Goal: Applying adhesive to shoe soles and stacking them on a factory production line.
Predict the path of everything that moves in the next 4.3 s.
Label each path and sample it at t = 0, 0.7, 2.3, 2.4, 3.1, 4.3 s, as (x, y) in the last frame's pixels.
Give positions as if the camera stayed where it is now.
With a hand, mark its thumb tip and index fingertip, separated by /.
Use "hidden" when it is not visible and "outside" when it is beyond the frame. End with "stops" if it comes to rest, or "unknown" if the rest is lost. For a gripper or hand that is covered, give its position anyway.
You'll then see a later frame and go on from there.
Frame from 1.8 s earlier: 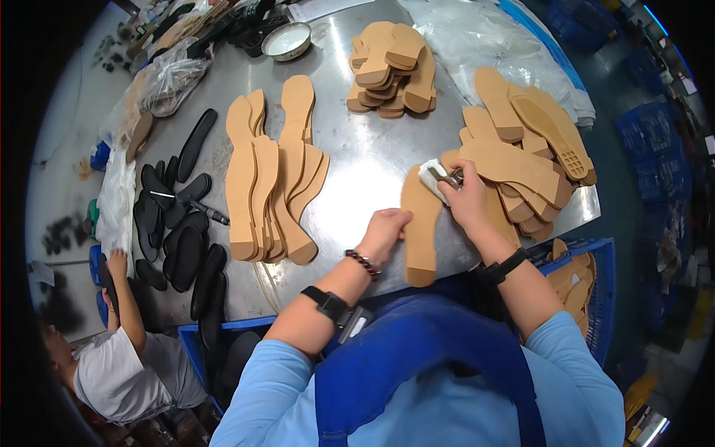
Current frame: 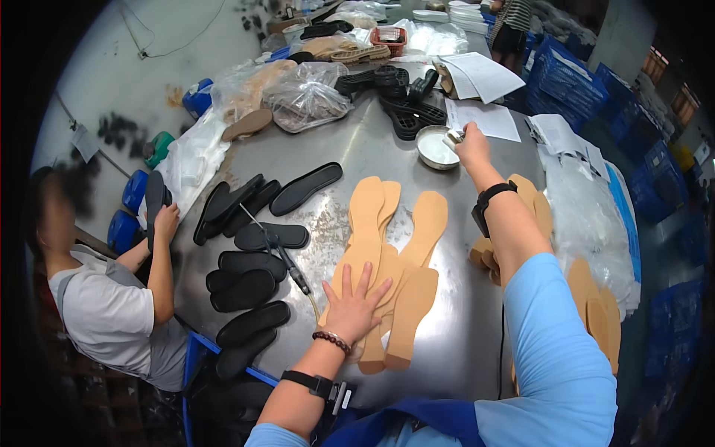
white adhesive applicator with metal clip: (454, 137) (449, 137) outside outside outside outside
bunch of tan shoe soles: hidden hidden (550, 320) (552, 322) (541, 313) (475, 374)
left hand: (379, 319)/(389, 281) (381, 324)/(393, 285) (548, 311)/(543, 317) (548, 310)/(543, 317) (547, 298)/(543, 294) outside
right hand: (458, 143)/(462, 132) (456, 138)/(456, 134) outside outside outside outside

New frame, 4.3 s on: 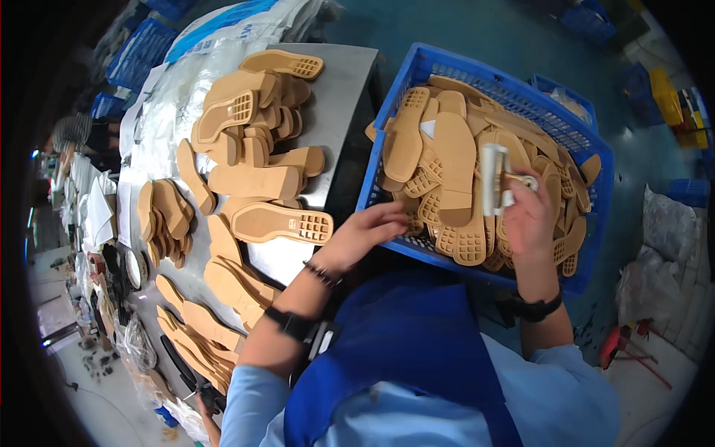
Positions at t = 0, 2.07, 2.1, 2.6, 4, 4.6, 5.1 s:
white adhesive applicator with metal clip: (496, 180) (277, 94) (261, 118) (276, 270) (309, 221) (306, 217) (311, 224)
tan shoe sole: hidden (196, 380) (202, 393) (236, 445) (242, 441) stops
left hand: (396, 226)/(399, 206) (243, 397)/(223, 381) (243, 408)/(223, 394) (271, 441)/(250, 442) (258, 431)/(253, 439) (257, 445)/(251, 443) (262, 435)/(254, 441)
right hand: (512, 185)/(514, 169) (301, 66)/(271, 76) (280, 91)/(253, 102) (267, 258)/(264, 258) (307, 214)/(306, 215) stops

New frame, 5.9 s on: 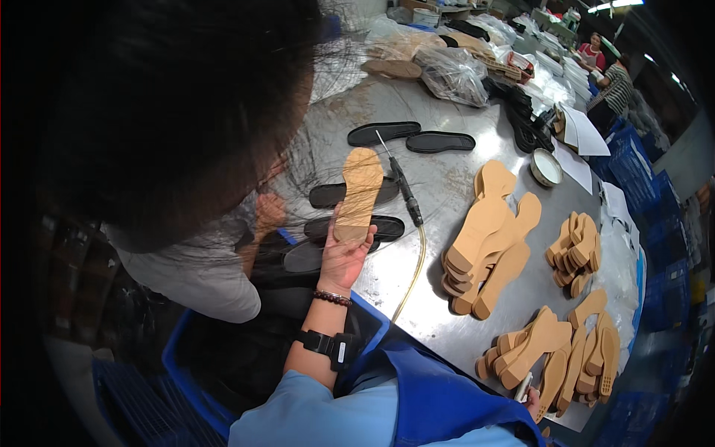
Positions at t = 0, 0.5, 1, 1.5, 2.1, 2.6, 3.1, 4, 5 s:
white adhesive applicator with metal clip: (523, 388) (522, 386) (522, 386) (522, 387) (524, 385) (523, 385) (523, 382) (520, 383) (553, 363)
tan shoe sole: (359, 194) (350, 197) (350, 198) (345, 204) (345, 199) (377, 206) (391, 254) (398, 272) (406, 301)
left hand: (355, 239)/(340, 204) (342, 237)/(331, 208) (340, 237)/(331, 207) (342, 246)/(332, 214) (347, 250)/(336, 226) (369, 262)/(360, 231) (373, 311)/(372, 278) (398, 314)/(391, 295) (402, 331)/(393, 312)
right hand: (533, 390)/(531, 387) (533, 389)/(529, 386) (532, 388)/(530, 385) (534, 389)/(531, 386) (535, 382)/(529, 380) (530, 386)/(524, 385) (532, 381)/(526, 379) (540, 381)/(536, 376) (563, 365)/(562, 355)

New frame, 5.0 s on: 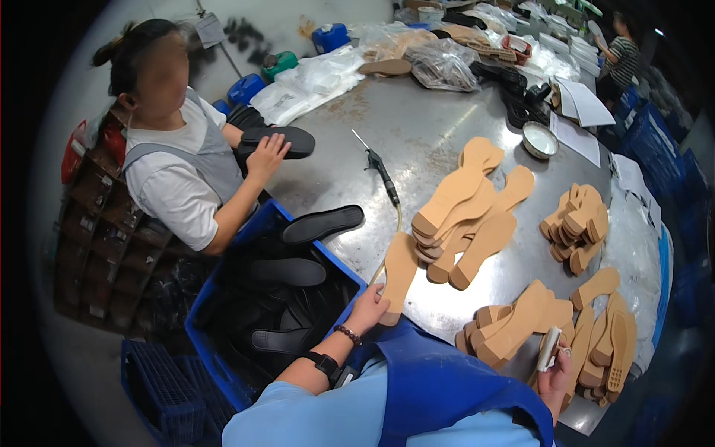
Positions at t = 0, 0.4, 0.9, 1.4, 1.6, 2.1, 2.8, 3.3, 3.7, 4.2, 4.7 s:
white adhesive applicator with metal clip: (550, 349) (547, 357) (568, 349) (573, 439) outside outside (542, 274) (561, 295) (542, 281) (536, 315) (560, 275)
tan shoe sole: (398, 277) (360, 245) (535, 286) (559, 426) outside outside hidden hidden hidden hidden hidden
tan shoe sole: hidden hidden hidden hidden (513, 322) (513, 322) (516, 316) (503, 288) (510, 290) (515, 301) (516, 297)
left hand: (388, 302)/(382, 286) (361, 273)/(365, 259) (503, 308)/(516, 296) (542, 340)/(554, 333) (525, 304)/(531, 299) (488, 311)/(489, 306) (491, 362)/(505, 327) (475, 309)/(493, 280) (488, 325)/(502, 288) (485, 340)/(505, 298) (482, 325)/(488, 291)
right hand: (562, 352)/(561, 340) (560, 360)/(560, 350) (575, 357)/(567, 339) outside/(571, 436) outside outside (547, 275)/(548, 268) (556, 300)/(567, 293) (547, 285)/(550, 279) (542, 318)/(549, 309) (558, 277)/(563, 273)

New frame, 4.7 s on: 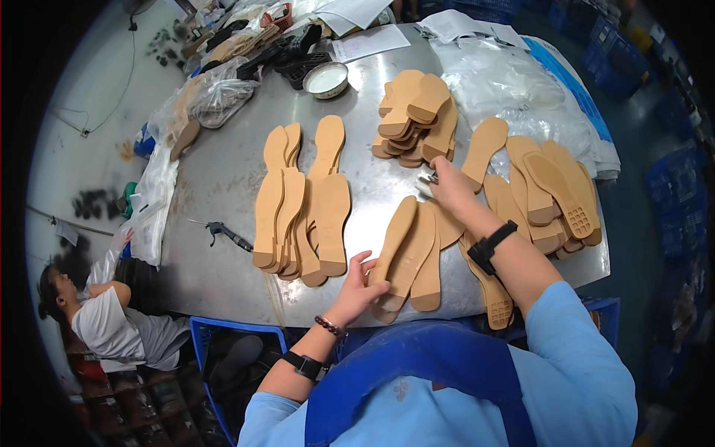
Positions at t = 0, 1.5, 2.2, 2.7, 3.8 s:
white adhesive applicator with metal clip: (427, 180) (418, 193) (485, 185) (405, 252) (500, 216)
tan shoe sole: (393, 240) (413, 78) (413, 78) hidden hidden
tan shoe sole: (429, 266) (428, 249) (430, 199) (404, 79) (404, 79)
tan shoe sole: hidden hidden (442, 205) (442, 205) (463, 97)
left hand: (383, 289)/(368, 255) (439, 276)/(445, 250) (426, 260)/(442, 253) (420, 163)/(428, 140) (418, 149)/(429, 110)
right hand: (426, 184)/(429, 174) (427, 192)/(424, 186) (483, 196)/(492, 182) (424, 248)/(425, 232) (501, 217)/(515, 207)

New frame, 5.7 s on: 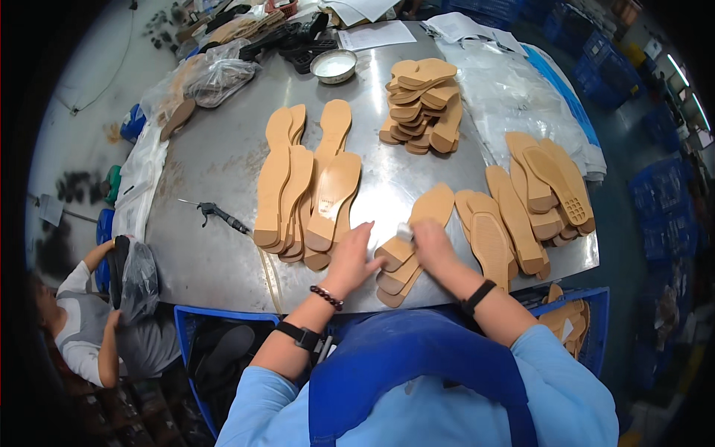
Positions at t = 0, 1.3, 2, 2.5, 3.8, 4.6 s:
white adhesive applicator with metal clip: (406, 232) (448, 233) (467, 197) (528, 262) (514, 272) (509, 259)
small stack of tan shoe soles: (416, 237) (406, 244) (412, 245) (432, 229) (470, 100) (470, 100)
tan shoe sole: (514, 219) (514, 219) (514, 219) (514, 219) (514, 219) (456, 216)
left hand: (380, 259)/(372, 224) (386, 268)/(378, 252) (400, 300)/(398, 265) (416, 275)/(424, 230) (460, 215)/(470, 212) (447, 268)/(446, 227)
right hand: (418, 235)/(419, 222) (449, 236)/(463, 221) (468, 197)/(481, 189) (528, 263)/(541, 258) (525, 264)/(520, 269) (513, 257)/(526, 249)

